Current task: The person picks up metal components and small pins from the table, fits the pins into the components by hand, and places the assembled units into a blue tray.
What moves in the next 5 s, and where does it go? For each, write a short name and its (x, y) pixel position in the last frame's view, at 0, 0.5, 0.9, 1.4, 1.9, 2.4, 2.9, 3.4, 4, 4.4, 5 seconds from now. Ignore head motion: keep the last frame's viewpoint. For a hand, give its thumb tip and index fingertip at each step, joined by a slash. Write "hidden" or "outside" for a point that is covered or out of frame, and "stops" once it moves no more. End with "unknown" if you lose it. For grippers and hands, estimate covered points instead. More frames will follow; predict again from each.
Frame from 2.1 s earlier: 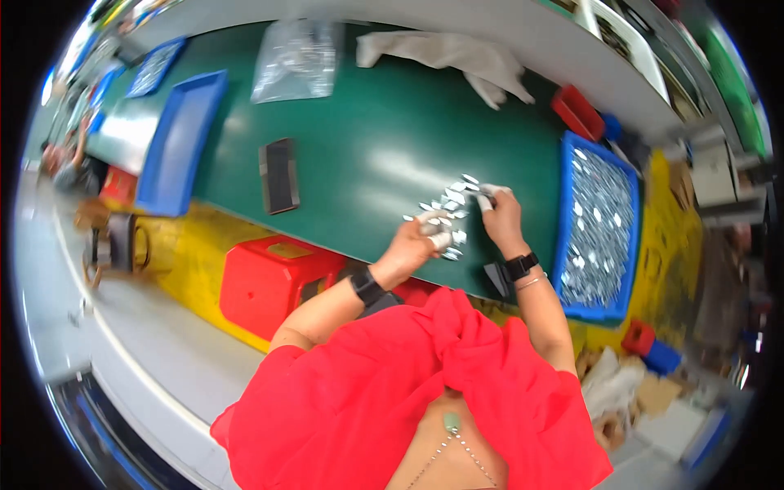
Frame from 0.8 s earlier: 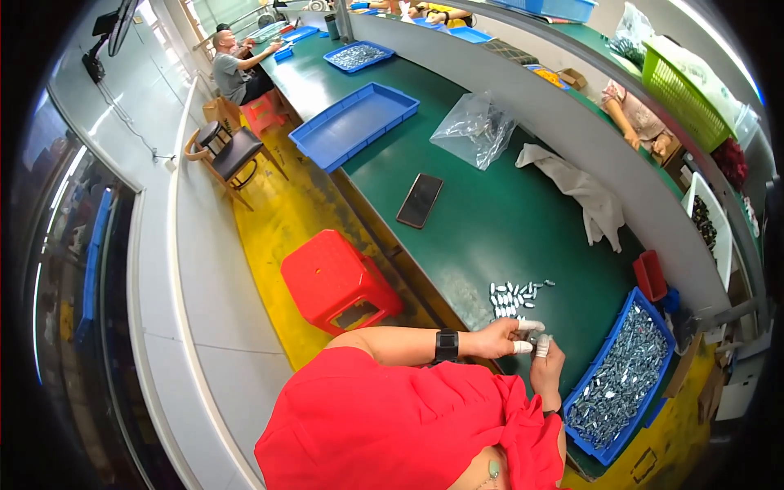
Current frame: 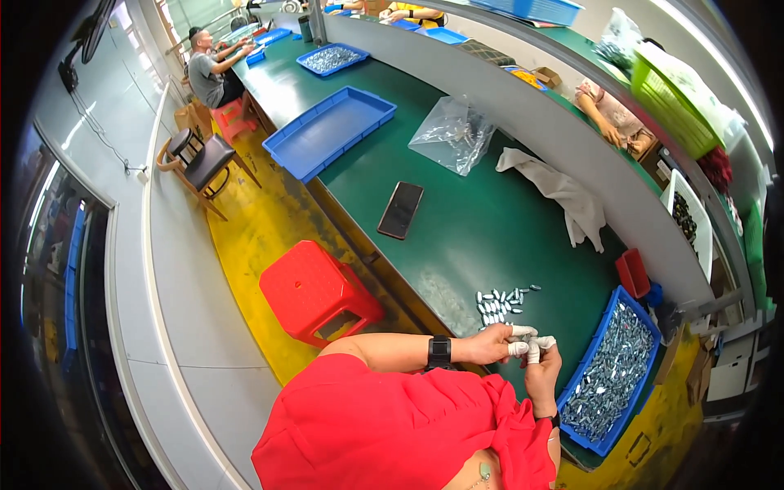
small silver metal component: (530, 342) (542, 364) hidden hidden hidden hidden hidden hidden hidden hidden hidden
small silver metal component: hidden hidden hidden (506, 303) (527, 353) (520, 360) hidden hidden hidden hidden hidden
small silver metal component: hidden hidden hidden hidden hidden hidden hidden (523, 324) (529, 338) (527, 352) (511, 338)
left hand: (524, 349)/(535, 332) (521, 346)/(522, 349) (494, 312)/(497, 303) (488, 307)/(494, 307) (521, 364)/(534, 348) (516, 368)/(532, 350) (479, 295)/(480, 291) (500, 315)/(502, 306) (511, 331)/(513, 321) (520, 353)/(529, 340) (503, 349)/(522, 326)
right hand: (533, 341)/(530, 348) (544, 364)/(544, 365) (568, 341)/(573, 336) (508, 306)/(508, 302) (531, 360)/(531, 360) (522, 360)/(514, 368) (573, 361)/(584, 356) (514, 330)/(527, 326) (532, 341)/(536, 335) (527, 353)/(528, 347) (515, 338)/(510, 343)

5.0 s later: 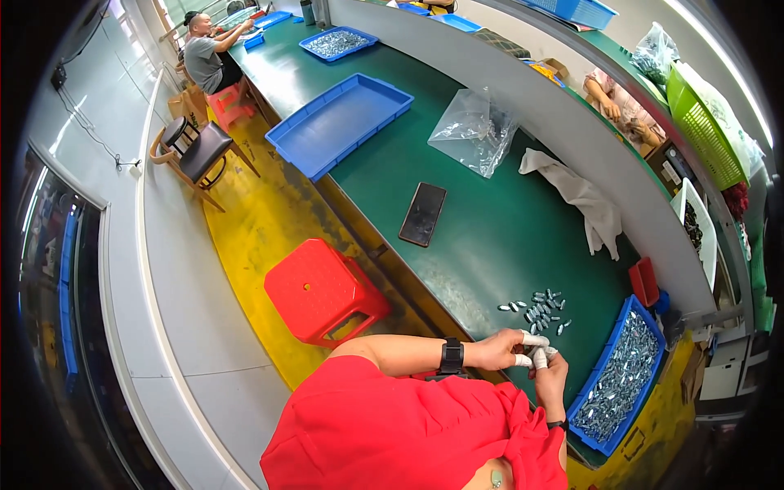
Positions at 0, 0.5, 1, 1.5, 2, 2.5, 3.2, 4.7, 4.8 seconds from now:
small silver metal component: (535, 350) (557, 387) hidden hidden hidden hidden hidden hidden hidden
left hand: (529, 363)/(547, 340) (557, 389)/(560, 382) (522, 346)/(519, 342) (509, 319)/(509, 317) (520, 338)/(518, 333) (528, 348)/(526, 341) stops
right hand: (539, 349)/(534, 354) (560, 386)/(557, 386) (598, 380)/(606, 375) (547, 352)/(558, 346) (545, 351)/(552, 347) (542, 349)/(550, 344) unknown

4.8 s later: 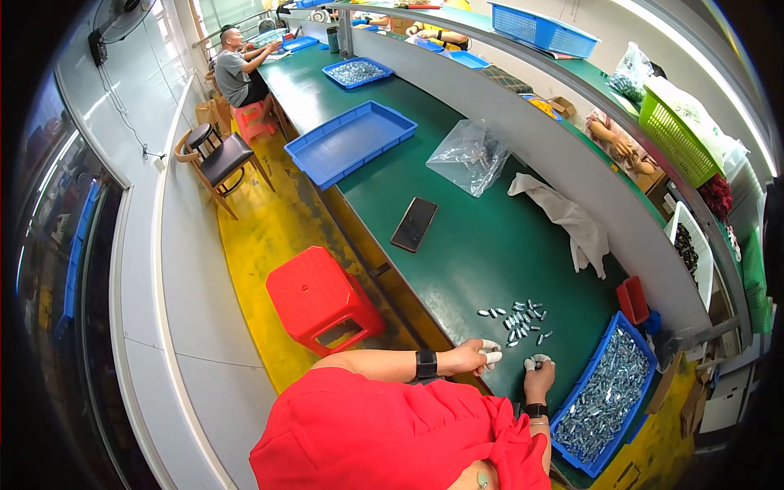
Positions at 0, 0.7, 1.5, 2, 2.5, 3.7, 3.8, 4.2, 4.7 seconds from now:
small silver metal component: hidden (537, 364) (502, 333) (477, 321) (499, 384) (518, 367) (526, 374) (528, 367) hidden
left hand: (500, 355)/(499, 351) (500, 355)/(500, 350) (488, 334)/(490, 338) (487, 325)/(495, 329) (496, 385)/(506, 364) (513, 373)/(523, 362) (519, 374)/(529, 360) (518, 371)/(530, 358) (476, 326)/(482, 319)

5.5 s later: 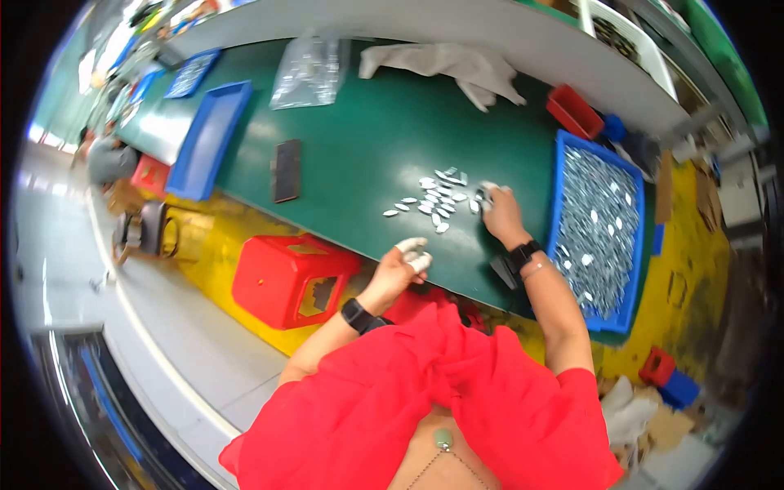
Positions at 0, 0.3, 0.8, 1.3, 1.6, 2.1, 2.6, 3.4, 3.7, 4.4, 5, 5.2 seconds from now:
small silver metal component: (481, 195) (492, 206) (383, 238) (420, 263) (448, 280) hidden hidden hidden hidden hidden hidden hidden
small silver metal component: (474, 206) (474, 206) (474, 206) (474, 206) (474, 206) (474, 206) (484, 215) (446, 263) (422, 245) (406, 235) (474, 270) (473, 269)
left hand: (428, 257)/(427, 243) (413, 256)/(416, 246) (395, 238)/(412, 226) (430, 274)/(434, 242) (447, 282)/(451, 255) (386, 224)/(393, 219) (397, 232)/(407, 230) (440, 252)/(456, 248) (428, 254)/(440, 233) (413, 251)/(425, 219) (468, 281)/(477, 252) (467, 278)/(476, 251)
right hand: (491, 204)/(489, 191) (492, 204)/(495, 201) (402, 237)/(397, 230) (434, 254)/(435, 257) (456, 266)/(455, 271) (580, 244)/(586, 238) (491, 218)/(494, 207) (457, 262)/(457, 254) (438, 245)/(438, 240) (421, 231)/(432, 251) (479, 268)/(483, 265) (477, 264)/(477, 266)

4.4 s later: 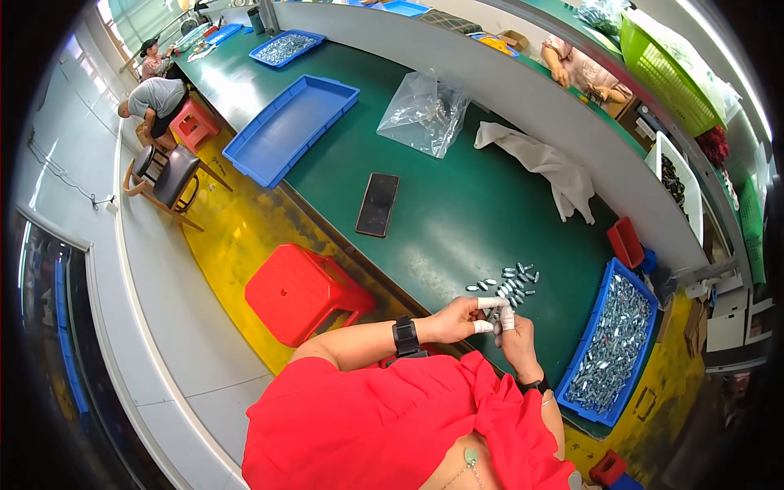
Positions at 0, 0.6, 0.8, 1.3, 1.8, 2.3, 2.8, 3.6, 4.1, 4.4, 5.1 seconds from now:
small silver metal component: (497, 314) (538, 353) (534, 351) hidden hidden hidden hidden hidden hidden hidden hidden
small silver metal component: hidden hidden hidden hidden (535, 293) (527, 333) (508, 326) hidden hidden hidden hidden
small silver metal component: hidden hidden hidden hidden hidden hidden hidden (522, 301) (530, 310) (506, 309) (523, 351)
left hand: (487, 326)/(505, 301) (525, 361)/(535, 338) (523, 359)/(534, 338) (487, 289)/(490, 287) (472, 294)/(476, 293) (521, 337)/(527, 331) (500, 341)/(515, 317) (490, 329)/(493, 313) (507, 317)/(510, 321) (500, 307)/(509, 315) (518, 363)/(532, 337)
right hand: (501, 311)/(499, 329) (538, 352)/(540, 350) (532, 348)/(530, 350) (592, 348)/(598, 342) (532, 301)/(534, 291) (533, 340)/(534, 335) (510, 332)/(507, 331) (524, 309)/(525, 302) (525, 315)/(530, 299) (507, 318)/(512, 311) (526, 351)/(524, 355)

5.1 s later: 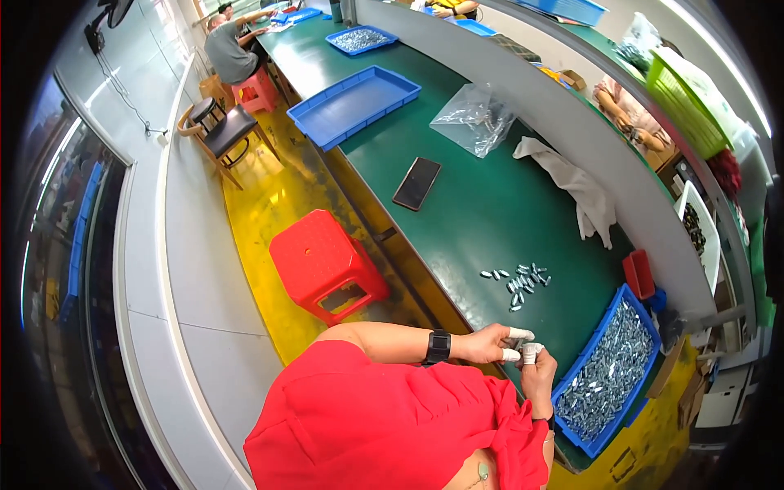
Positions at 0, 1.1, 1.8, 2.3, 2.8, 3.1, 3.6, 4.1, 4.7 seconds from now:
small silver metal component: hidden (518, 316) (524, 333) (510, 312) (516, 329) (552, 347) hidden hidden hidden
small silver metal component: hidden hidden hidden hidden hidden hidden hidden (552, 294) (500, 314)
left hand: (515, 357)/(533, 335) (493, 291)/(497, 288) (521, 330)/(527, 334) (501, 323)/(520, 306) (512, 335)/(529, 318) (519, 320)/(519, 325) (498, 298)/(503, 292) (488, 283)/(490, 281) (498, 323)/(509, 308)
right hand: (525, 347)/(522, 353) (516, 317)/(523, 319) (523, 339)/(525, 334) (513, 312)/(514, 320) (524, 329)/(515, 334) (556, 353)/(557, 350) (556, 304)/(563, 301) (553, 294)/(554, 291) (505, 320)/(504, 315)

